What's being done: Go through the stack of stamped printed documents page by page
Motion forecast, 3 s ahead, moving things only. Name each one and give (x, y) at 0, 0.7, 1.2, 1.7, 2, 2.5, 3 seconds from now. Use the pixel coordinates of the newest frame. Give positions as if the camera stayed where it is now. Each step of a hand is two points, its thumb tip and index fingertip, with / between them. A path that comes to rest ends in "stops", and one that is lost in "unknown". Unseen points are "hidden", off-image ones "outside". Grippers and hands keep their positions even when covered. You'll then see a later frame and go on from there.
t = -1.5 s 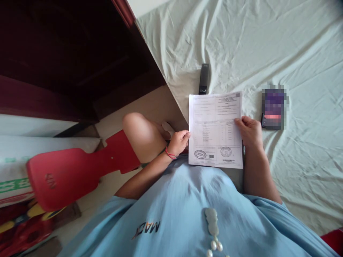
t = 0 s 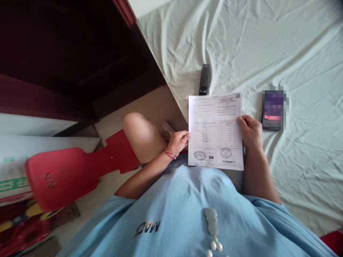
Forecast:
right hand: (238, 118)/(237, 122) (237, 118)/(237, 122) (237, 118)/(237, 122) (237, 118)/(236, 122) (237, 118)/(236, 122) (238, 118)/(236, 122) (233, 129)/(236, 130)

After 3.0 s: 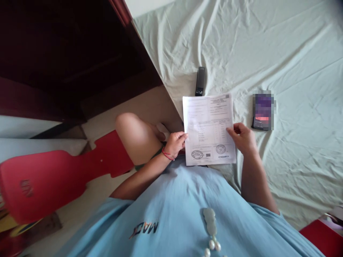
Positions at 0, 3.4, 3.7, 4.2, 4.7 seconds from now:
right hand: (227, 129)/(231, 130) (236, 146)/(240, 146) (235, 144)/(236, 144) (217, 141)/(212, 134) (201, 148)/(196, 133)

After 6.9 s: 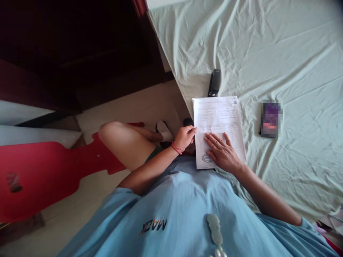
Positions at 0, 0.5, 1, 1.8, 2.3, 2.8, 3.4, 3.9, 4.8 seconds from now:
stack of stamped printed documents: (219, 133) (217, 134) (217, 138) (240, 123) (228, 124) (223, 137) (229, 143) (230, 141) (225, 138)
left hand: (200, 127)/(195, 136) (201, 128)/(194, 137) (204, 137)/(204, 142) (231, 114)/(223, 103) (213, 112)/(211, 120) (216, 110)/(215, 116) (222, 104)/(219, 107) (216, 105)/(214, 112) (217, 106)/(217, 110)
right hand: (209, 150)/(205, 137) (231, 131)/(241, 122) (230, 135)/(228, 135) (265, 122)/(254, 111) (249, 112)/(240, 111) unknown

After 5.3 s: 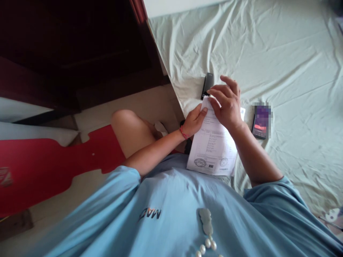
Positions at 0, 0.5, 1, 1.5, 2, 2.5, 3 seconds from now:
stack of stamped printed documents: (217, 138) (218, 139) (217, 142) (216, 143) (214, 141) (214, 131) (213, 144)
left hand: (209, 107)/(208, 113) (208, 106)/(207, 114) (210, 105)/(211, 113) (213, 111)/(208, 123) (209, 111)/(208, 124) (209, 130)/(210, 132) (200, 147)/(204, 156)
right hand: (210, 98)/(204, 95) (208, 101)/(200, 97) (208, 103)/(201, 104) (207, 105)/(196, 106) (211, 100)/(205, 101) (218, 95)/(214, 98) (213, 106)/(211, 111)

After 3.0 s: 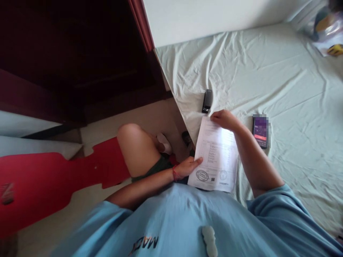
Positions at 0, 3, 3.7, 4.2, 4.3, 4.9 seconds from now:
stack of stamped printed documents: (216, 154) hidden (212, 142) stops
right hand: (213, 118)/(212, 122) (194, 85)/(196, 80) (199, 156)/(197, 143) (222, 144)/(226, 133) stops

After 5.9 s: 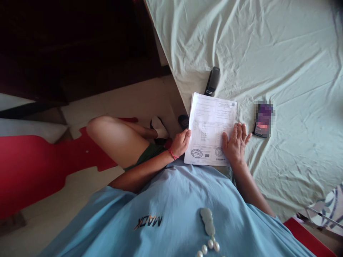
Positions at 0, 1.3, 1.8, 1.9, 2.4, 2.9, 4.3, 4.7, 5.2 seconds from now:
stack of stamped printed documents: (211, 130) (212, 128) (213, 128) (213, 128) (216, 133) (216, 135) stops
left hand: (191, 130)/(188, 138) (197, 137)/(187, 145) (198, 141)/(188, 148) (198, 135)/(192, 145) (201, 136)/(197, 147) (201, 137)/(197, 148) (207, 100)/(201, 112) (208, 101)/(200, 112) (210, 105)/(206, 108)
right hand: (225, 134)/(234, 124) (224, 134)/(234, 123) (225, 134)/(234, 123) (225, 134)/(234, 123) (231, 114)/(236, 101) (216, 105)/(212, 101) (213, 100)/(210, 104) (211, 100)/(208, 104) (210, 100)/(206, 104)

